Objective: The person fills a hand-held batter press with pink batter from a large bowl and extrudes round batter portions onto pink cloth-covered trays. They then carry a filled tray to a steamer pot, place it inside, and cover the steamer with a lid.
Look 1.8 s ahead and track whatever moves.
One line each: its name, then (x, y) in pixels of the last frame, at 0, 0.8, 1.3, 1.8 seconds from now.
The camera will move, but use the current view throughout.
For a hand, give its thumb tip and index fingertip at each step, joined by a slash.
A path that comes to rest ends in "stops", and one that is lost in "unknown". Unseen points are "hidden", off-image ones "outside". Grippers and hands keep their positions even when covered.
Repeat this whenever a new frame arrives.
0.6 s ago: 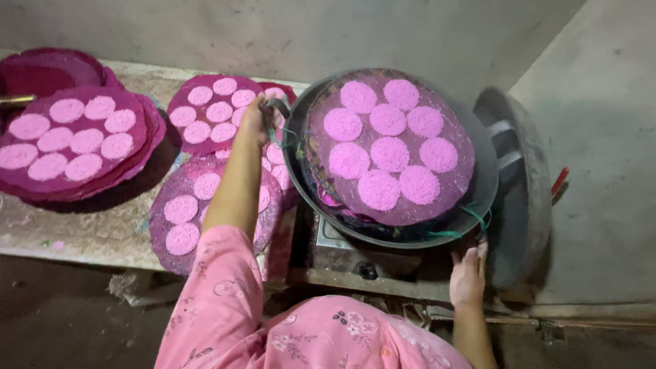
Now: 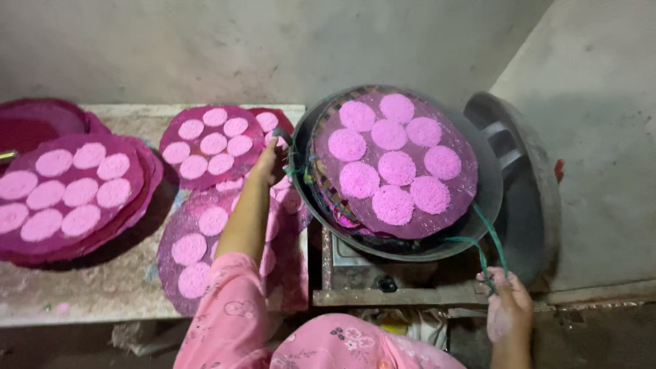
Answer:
green string handle: (286, 164) (294, 170) (251, 102) hidden
green string handle: (489, 256) (502, 256) (505, 245) (502, 209)
left hand: (285, 128)/(296, 134) (301, 140)/(307, 134) (229, 53)/(231, 60) unknown
right hand: (501, 273)/(494, 269) (526, 266)/(513, 259) (541, 254)/(523, 245) (529, 198)/(515, 184)

